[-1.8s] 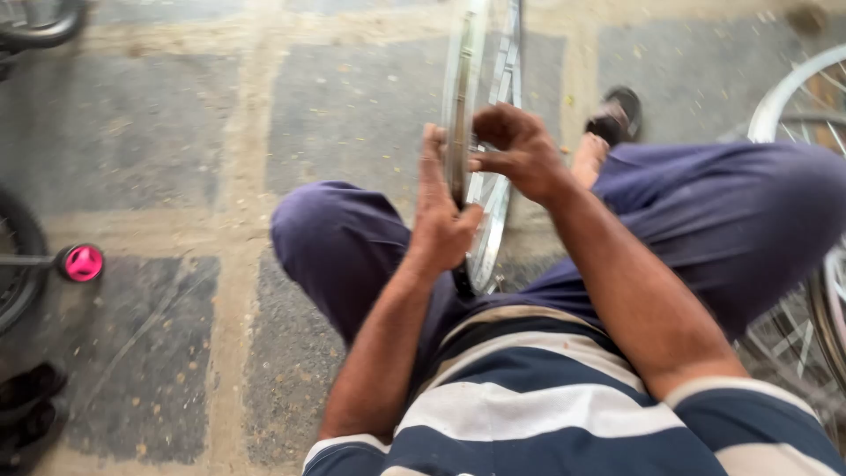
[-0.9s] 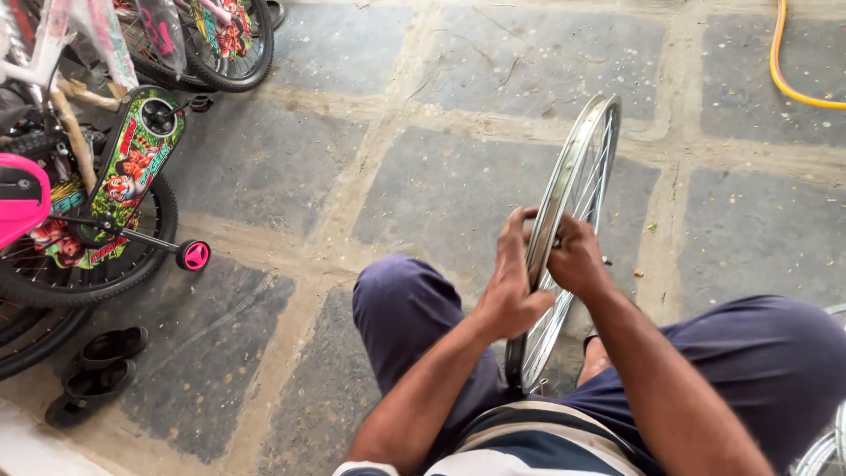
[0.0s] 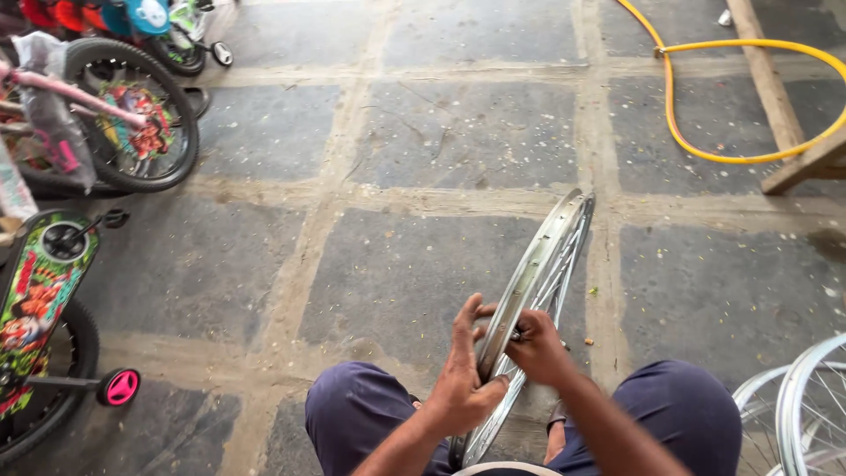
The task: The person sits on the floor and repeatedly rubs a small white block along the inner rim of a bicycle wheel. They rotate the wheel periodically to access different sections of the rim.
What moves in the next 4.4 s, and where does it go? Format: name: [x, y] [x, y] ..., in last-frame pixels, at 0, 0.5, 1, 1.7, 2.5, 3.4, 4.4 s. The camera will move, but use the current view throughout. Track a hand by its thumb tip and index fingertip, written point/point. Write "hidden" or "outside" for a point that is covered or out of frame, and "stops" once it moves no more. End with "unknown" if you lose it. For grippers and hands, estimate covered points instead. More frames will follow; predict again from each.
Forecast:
silver spoked bicycle wheel: [526, 317] [512, 308] [514, 300] [526, 299] [529, 303] [519, 300] [510, 298]
small metal spoke key: [517, 333] [519, 355] hidden hidden hidden [523, 349] hidden
left hand: [493, 382]/[468, 301] [487, 395]/[460, 312] [494, 395]/[462, 310] [504, 405]/[468, 316] [500, 410]/[465, 320] [491, 406]/[461, 321] [485, 402]/[448, 315]
right hand: [495, 340]/[485, 319] [516, 354]/[509, 330] [492, 342]/[489, 321] [508, 355]/[484, 343] [491, 348]/[490, 329] [520, 348]/[514, 324] [515, 339]/[497, 334]

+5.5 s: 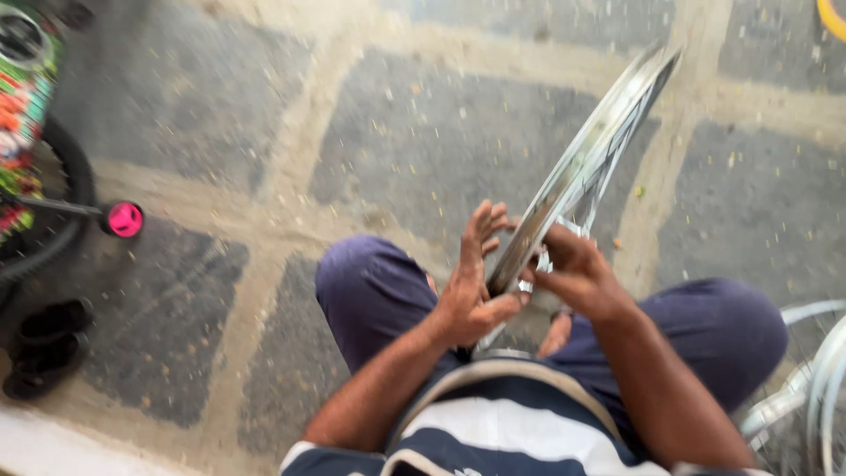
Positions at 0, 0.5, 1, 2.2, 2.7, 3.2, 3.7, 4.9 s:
silver spoked bicycle wheel: [575, 192] [570, 195] [571, 201] [560, 212] [565, 204] [573, 219] [574, 210] [583, 210]
small metal spoke key: [531, 271] [538, 235] [544, 240] [565, 249] [573, 261] [583, 255] [576, 267] [584, 271]
left hand: [519, 302]/[484, 203] [538, 297]/[492, 194] [523, 297]/[498, 195] [513, 220]/[538, 215] [530, 239]/[552, 247] [545, 229]/[567, 215] [549, 235]/[566, 249] [553, 240]/[577, 261]
right hand: [524, 270]/[515, 230] [524, 242]/[544, 229] [521, 243]/[508, 223] [537, 240]/[554, 231] [542, 257]/[550, 227] [544, 239]/[555, 217] [548, 270]/[551, 225] [555, 275]/[557, 228]

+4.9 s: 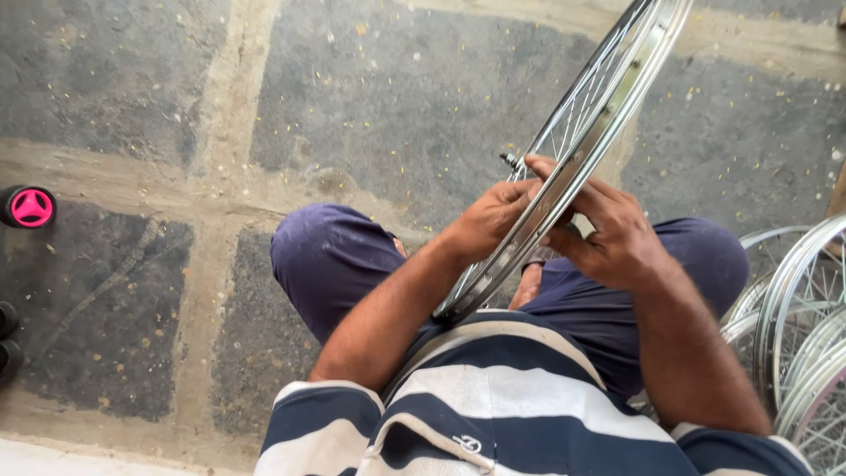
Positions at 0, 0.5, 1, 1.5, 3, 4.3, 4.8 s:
silver spoked bicycle wheel: [571, 156] [580, 151] [554, 168] [519, 174] [551, 136] [561, 137] [563, 134]
small metal spoke key: [579, 225] [585, 212] [551, 210] hidden hidden hidden [556, 208]
left hand: [536, 192]/[562, 212] [516, 211]/[546, 187] [511, 172]/[532, 155] [528, 222]/[510, 123] [524, 254]/[489, 158] [524, 264]/[495, 164] [526, 264]/[489, 164]
right hand: [546, 232]/[548, 179] [540, 208]/[551, 183] [518, 197]/[546, 181] [510, 225]/[502, 209] [514, 186]/[536, 153] [508, 181]/[524, 166] [518, 183]/[554, 181]

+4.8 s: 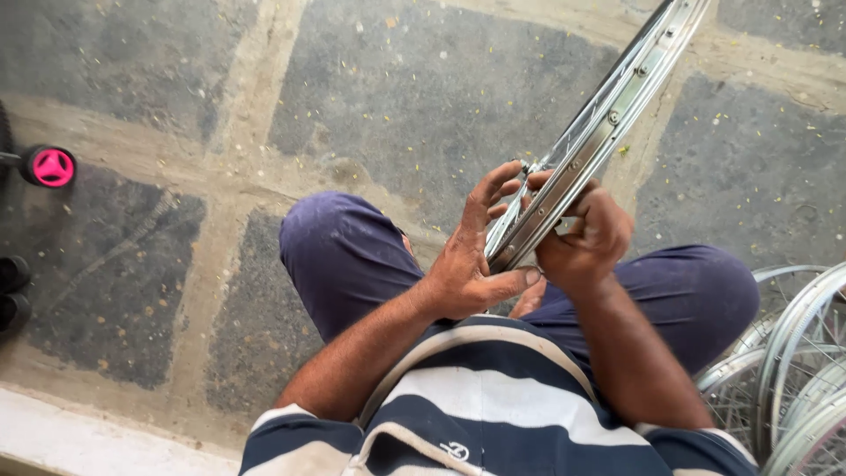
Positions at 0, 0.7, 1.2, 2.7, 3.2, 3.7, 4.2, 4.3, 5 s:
silver spoked bicycle wheel: [582, 152] [565, 156] [569, 160] [581, 141] [577, 148] [549, 139] [557, 142] [557, 139] [567, 142]
small metal spoke key: [566, 226] [545, 220] [552, 221] hidden hidden hidden [545, 200] [547, 186] hidden
left hand: [531, 279]/[503, 175] [519, 277]/[493, 171] [520, 276]/[500, 173] [541, 281]/[525, 189] [539, 277]/[527, 188] [527, 261]/[506, 168] [534, 267]/[516, 169] [536, 265]/[516, 166] [534, 276]/[517, 186]
right hand: [530, 197]/[567, 198] [521, 246]/[505, 206] [559, 228]/[554, 206] [565, 219]/[562, 208] [512, 228]/[503, 189] [538, 200]/[510, 172] [533, 215]/[532, 188] [544, 200]/[535, 180] [507, 199]/[501, 174]

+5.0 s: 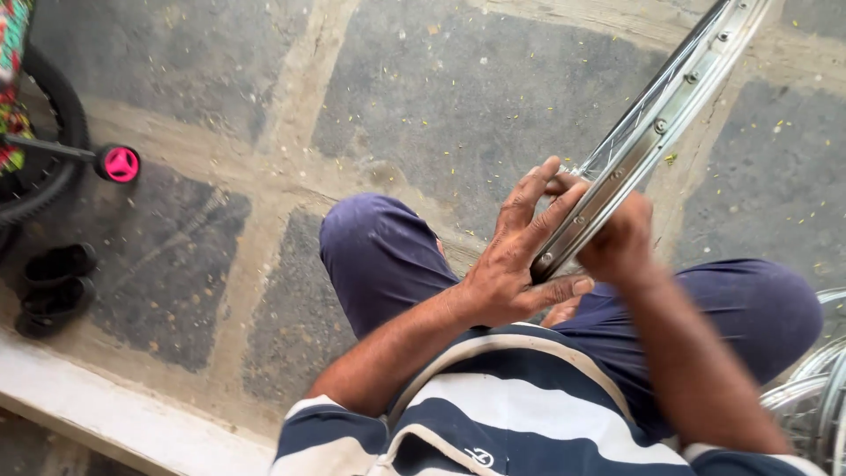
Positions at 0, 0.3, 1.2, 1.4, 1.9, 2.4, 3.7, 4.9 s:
silver spoked bicycle wheel: [632, 152] [631, 149] [595, 140] [593, 147] [612, 138] [610, 162] [591, 193] [628, 184]
small metal spoke key: hidden hidden [592, 190] [569, 212] hidden hidden [611, 216] hidden
left hand: [589, 287]/[576, 195] [579, 283]/[575, 190] [560, 244]/[549, 149] [560, 253]/[546, 161] [563, 264]/[549, 175] [573, 281]/[541, 171] [580, 224]/[601, 200] [595, 203]/[621, 220]
right hand: [562, 208]/[558, 183] [599, 238]/[575, 202] [597, 215]/[607, 194] [570, 224]/[579, 200] [587, 192]/[564, 185] [556, 218]/[579, 198] [577, 229]/[592, 178] [600, 241]/[613, 190]

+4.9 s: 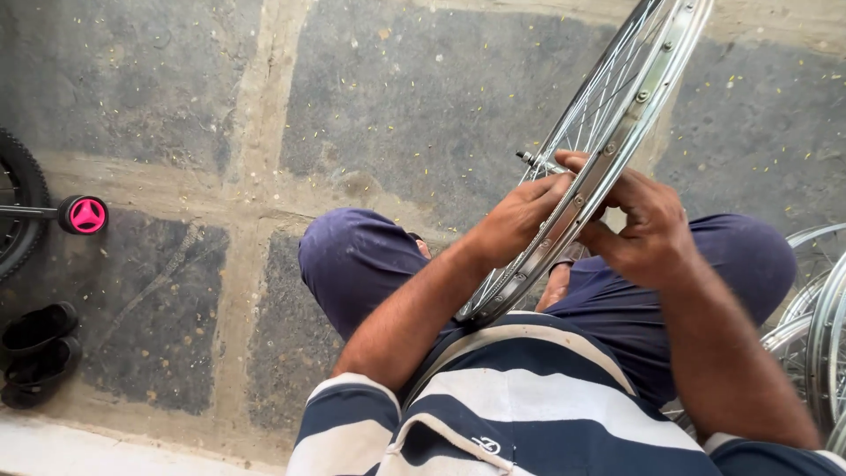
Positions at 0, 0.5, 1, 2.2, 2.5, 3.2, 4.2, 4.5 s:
silver spoked bicycle wheel: [592, 159] [590, 152] [601, 156] [593, 157] [594, 155] [581, 157] [562, 146] [567, 141]
small metal spoke key: hidden [610, 210] [606, 215] [600, 215] [598, 215] hidden hidden [560, 192]
left hand: [563, 182]/[593, 194] [541, 212]/[572, 189] [547, 198]/[579, 188] [550, 184]/[581, 186] [545, 184]/[566, 170] [549, 184]/[577, 176] [530, 258]/[521, 168] [544, 256]/[519, 176]
right hand: [573, 222]/[576, 168] [548, 207]/[572, 174] [567, 190]/[603, 203] [573, 227]/[562, 168] [553, 186]/[586, 191] [575, 217]/[562, 166] [558, 191]/[551, 174] [561, 184]/[541, 179]

